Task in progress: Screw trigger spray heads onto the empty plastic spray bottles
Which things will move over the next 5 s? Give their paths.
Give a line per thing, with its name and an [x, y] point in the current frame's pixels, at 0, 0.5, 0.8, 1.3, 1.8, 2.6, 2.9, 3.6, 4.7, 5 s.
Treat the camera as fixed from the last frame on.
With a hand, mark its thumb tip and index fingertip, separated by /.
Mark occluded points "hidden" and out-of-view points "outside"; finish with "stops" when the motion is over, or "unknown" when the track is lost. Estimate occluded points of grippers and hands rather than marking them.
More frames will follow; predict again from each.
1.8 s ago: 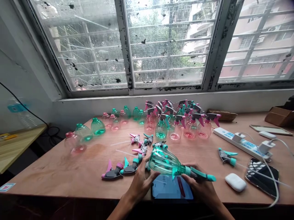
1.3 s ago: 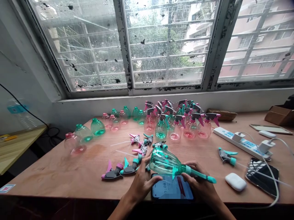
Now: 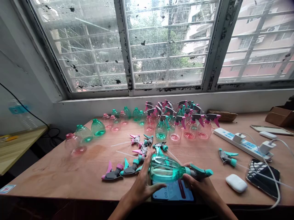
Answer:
left hand: [164, 184]/[152, 152] [164, 185]/[152, 152] [165, 189]/[151, 151] [165, 188]/[151, 151] [165, 189]/[151, 151] [164, 184]/[152, 151] [161, 179]/[150, 152] [164, 186]/[152, 151] [163, 184]/[151, 151] [163, 180]/[151, 151]

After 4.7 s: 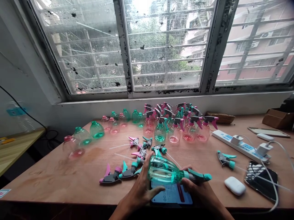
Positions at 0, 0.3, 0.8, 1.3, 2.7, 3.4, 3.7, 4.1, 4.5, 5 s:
left hand: [162, 187]/[150, 154] [162, 184]/[150, 154] [160, 181]/[150, 154] [159, 181]/[151, 154] [162, 185]/[151, 154] [160, 180]/[151, 155] [160, 179]/[151, 154] [160, 179]/[150, 153] [162, 182]/[152, 154] [161, 182]/[150, 153]

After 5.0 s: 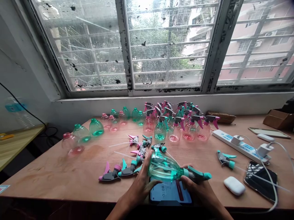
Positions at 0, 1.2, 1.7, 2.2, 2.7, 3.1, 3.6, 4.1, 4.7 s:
left hand: [160, 181]/[149, 152] [162, 188]/[149, 152] [163, 188]/[151, 152] [163, 187]/[151, 153] [162, 184]/[151, 154] [162, 186]/[150, 153] [159, 182]/[149, 152] [159, 182]/[149, 152] [161, 186]/[149, 152]

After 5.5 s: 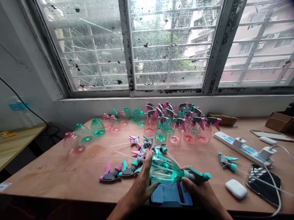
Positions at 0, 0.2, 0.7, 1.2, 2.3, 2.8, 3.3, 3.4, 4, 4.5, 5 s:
green plastic bottle: [164, 169] [164, 170] [164, 170] [165, 169] [169, 167] [167, 167] [167, 173] [167, 174] [177, 158] [145, 128] [146, 133]
teal and grey spray head: [196, 176] [196, 177] [195, 176] [196, 176] [202, 173] [199, 180] [200, 174] [200, 173] [203, 159] [152, 113] [147, 117]
left hand: [161, 182]/[151, 154] [163, 187]/[152, 153] [162, 185]/[153, 154] [161, 183]/[153, 153] [157, 181]/[156, 166] [159, 182]/[155, 161] [163, 194]/[159, 166] [163, 192]/[161, 169] [157, 165]/[154, 145] [150, 152]/[150, 146] [138, 144]/[138, 138]
right hand: [183, 176]/[181, 172] [182, 177]/[181, 173] [182, 177]/[181, 171] [183, 177]/[181, 172] [188, 174]/[188, 179] [183, 177]/[184, 179] [187, 173]/[188, 188] [187, 172]/[186, 184] [195, 163]/[196, 163] [151, 117]/[153, 121] [146, 122]/[147, 121]

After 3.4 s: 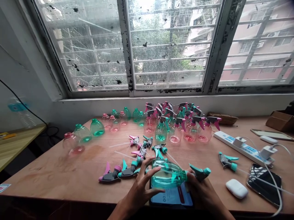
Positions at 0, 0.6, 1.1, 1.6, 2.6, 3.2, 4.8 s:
green plastic bottle: [167, 174] [177, 157] [145, 127] [147, 133] [150, 132] stops
teal and grey spray head: [200, 173] [203, 159] [152, 113] [147, 117] [150, 117] stops
green plastic bottle: [97, 128] [97, 128] [97, 128] [97, 128] [100, 127] [101, 125] [128, 182]
teal and grey spray head: hidden hidden hidden [141, 145] [141, 145] [146, 147] [179, 166]
left hand: [163, 193]/[161, 169] [156, 166]/[154, 145] [149, 152]/[150, 145] [137, 144]/[138, 138] [99, 124]/[97, 121] [104, 121]/[101, 119] [118, 173]/[129, 170]
right hand: [187, 172]/[186, 184] [195, 163]/[196, 163] [151, 117]/[152, 121] [145, 122]/[146, 120] [143, 143]/[140, 138] [150, 154]/[143, 144] [183, 159]/[172, 165]

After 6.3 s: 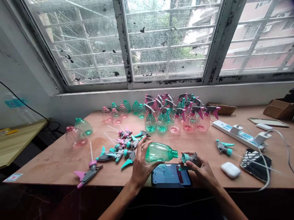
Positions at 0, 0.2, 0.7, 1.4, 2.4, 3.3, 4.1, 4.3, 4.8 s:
green plastic bottle: [159, 153] [161, 156] [165, 152] [165, 154] [166, 155] [168, 157] [167, 158] [166, 158] [164, 157]
left hand: [162, 160]/[152, 141] [162, 164]/[153, 144] [163, 166]/[152, 143] [163, 169]/[149, 142] [162, 166]/[151, 142] [163, 171]/[153, 144] [160, 165]/[155, 144] [166, 177]/[152, 142] [162, 169]/[153, 144]

